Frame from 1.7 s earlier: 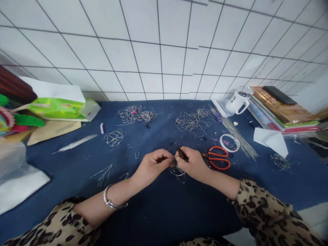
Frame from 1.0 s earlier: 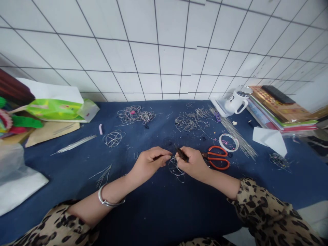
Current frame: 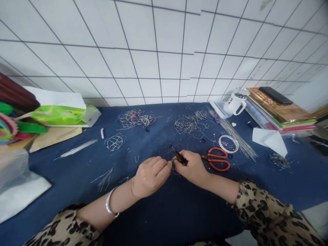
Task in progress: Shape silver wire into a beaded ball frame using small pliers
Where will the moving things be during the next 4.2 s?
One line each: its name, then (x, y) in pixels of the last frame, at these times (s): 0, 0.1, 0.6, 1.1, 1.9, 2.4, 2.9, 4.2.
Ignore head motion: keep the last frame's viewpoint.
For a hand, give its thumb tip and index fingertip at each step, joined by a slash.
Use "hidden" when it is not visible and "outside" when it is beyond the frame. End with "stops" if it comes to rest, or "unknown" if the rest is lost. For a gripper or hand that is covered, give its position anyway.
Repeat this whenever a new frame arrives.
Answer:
left hand: (169, 167)/(170, 167) (169, 167)/(171, 167) (170, 168)/(173, 166) (170, 169)/(175, 165) (169, 167)/(175, 167) (171, 172)/(173, 175) (170, 166)/(171, 169) (169, 160)/(170, 162)

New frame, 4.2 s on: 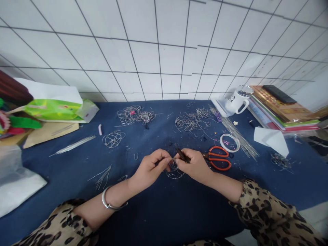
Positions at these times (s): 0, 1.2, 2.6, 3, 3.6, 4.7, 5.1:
small yellow-handled pliers: (183, 156) (180, 153) (177, 159) (177, 156) (178, 155) (184, 148) (180, 150)
beaded silver wire ball frame: (175, 169) (169, 167) (168, 168) (168, 166) (170, 166) (165, 157) (160, 153)
left hand: (169, 159)/(171, 161) (165, 155)/(168, 156) (163, 157)/(166, 160) (163, 156)/(164, 158) (165, 159)/(168, 161) (159, 150)/(161, 154) (156, 147)/(158, 149)
right hand: (178, 160)/(177, 162) (173, 158)/(173, 159) (168, 163)/(170, 164) (172, 161)/(172, 162) (173, 160)/(173, 161) (180, 151)/(176, 146) (175, 154)/(174, 148)

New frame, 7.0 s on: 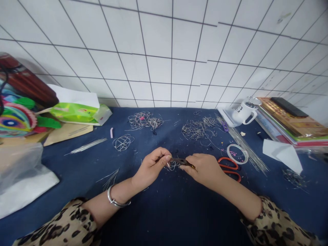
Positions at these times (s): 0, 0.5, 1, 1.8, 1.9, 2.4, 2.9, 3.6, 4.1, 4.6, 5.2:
left hand: (170, 156)/(171, 159) (170, 157)/(171, 160) (169, 158)/(170, 160) (168, 160)/(170, 161) (168, 160)/(170, 162) (168, 160)/(170, 163) (169, 161)/(171, 162) (170, 160)/(172, 162) (175, 162)/(176, 163) (174, 161)/(175, 163) (173, 160)/(174, 162)

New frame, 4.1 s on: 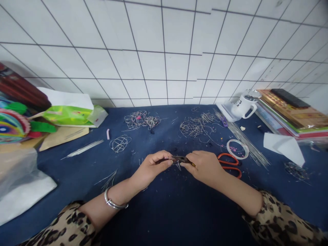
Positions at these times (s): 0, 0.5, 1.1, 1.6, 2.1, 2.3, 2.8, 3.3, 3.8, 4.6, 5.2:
beaded silver wire ball frame: (175, 164) (173, 167) (172, 166) (172, 166) (173, 166) (173, 166) (173, 167) (172, 167) (173, 166) (172, 170) (171, 172)

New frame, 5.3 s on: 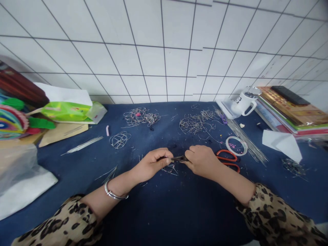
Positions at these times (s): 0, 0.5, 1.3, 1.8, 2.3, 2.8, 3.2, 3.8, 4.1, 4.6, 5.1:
small yellow-handled pliers: (183, 159) (184, 159) (190, 155) (187, 157) (187, 157) (184, 160) (185, 160) (186, 159) (186, 158) (186, 159) (188, 156)
beaded silver wire ball frame: (171, 167) (171, 167) (171, 159) (173, 160) (176, 161) (175, 165) (175, 167) (175, 165) (175, 165) (174, 164) (172, 159)
left hand: (172, 159)/(172, 163) (172, 159)/(172, 163) (169, 151)/(171, 151) (171, 153)/(173, 154) (173, 157)/(175, 152) (175, 161)/(177, 158) (173, 160)/(174, 161) (173, 159)/(177, 156) (173, 158)/(175, 158) (172, 156)/(174, 156) (167, 151)/(169, 151)
right hand: (183, 161)/(190, 159) (183, 161)/(190, 159) (182, 158)/(183, 161) (180, 163)/(181, 161) (183, 162)/(189, 164) (182, 165)/(187, 166) (182, 164)/(188, 165) (183, 162)/(189, 164) (183, 162)/(188, 164) (182, 161)/(186, 164) (183, 159)/(181, 157)

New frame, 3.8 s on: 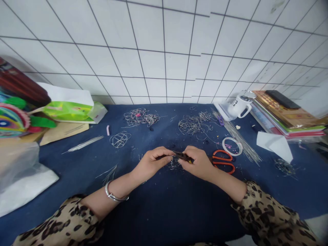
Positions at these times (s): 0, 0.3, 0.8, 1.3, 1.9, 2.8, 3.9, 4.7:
small yellow-handled pliers: (184, 157) (184, 156) (184, 158) (186, 155) (167, 189) (152, 155) (153, 157) (178, 160)
beaded silver wire ball frame: (174, 163) (174, 163) (173, 162) (171, 158) (153, 140) (143, 137) (144, 136) (152, 140)
small U-shaped wire piece: (140, 157) (140, 157) (140, 157) (140, 157) (140, 157) (140, 157) (142, 159) (157, 154)
left hand: (172, 157)/(176, 155) (172, 156)/(174, 156) (171, 155)/(173, 154) (167, 150)/(168, 150) (147, 135)/(148, 133) (137, 131)/(140, 130) (138, 131)/(140, 130) (147, 135)/(148, 133)
right hand: (182, 160)/(186, 162) (182, 160)/(186, 162) (181, 160)/(184, 162) (181, 157)/(179, 155) (158, 186)/(164, 202) (145, 159)/(158, 156) (150, 161)/(159, 158) (174, 162)/(183, 168)

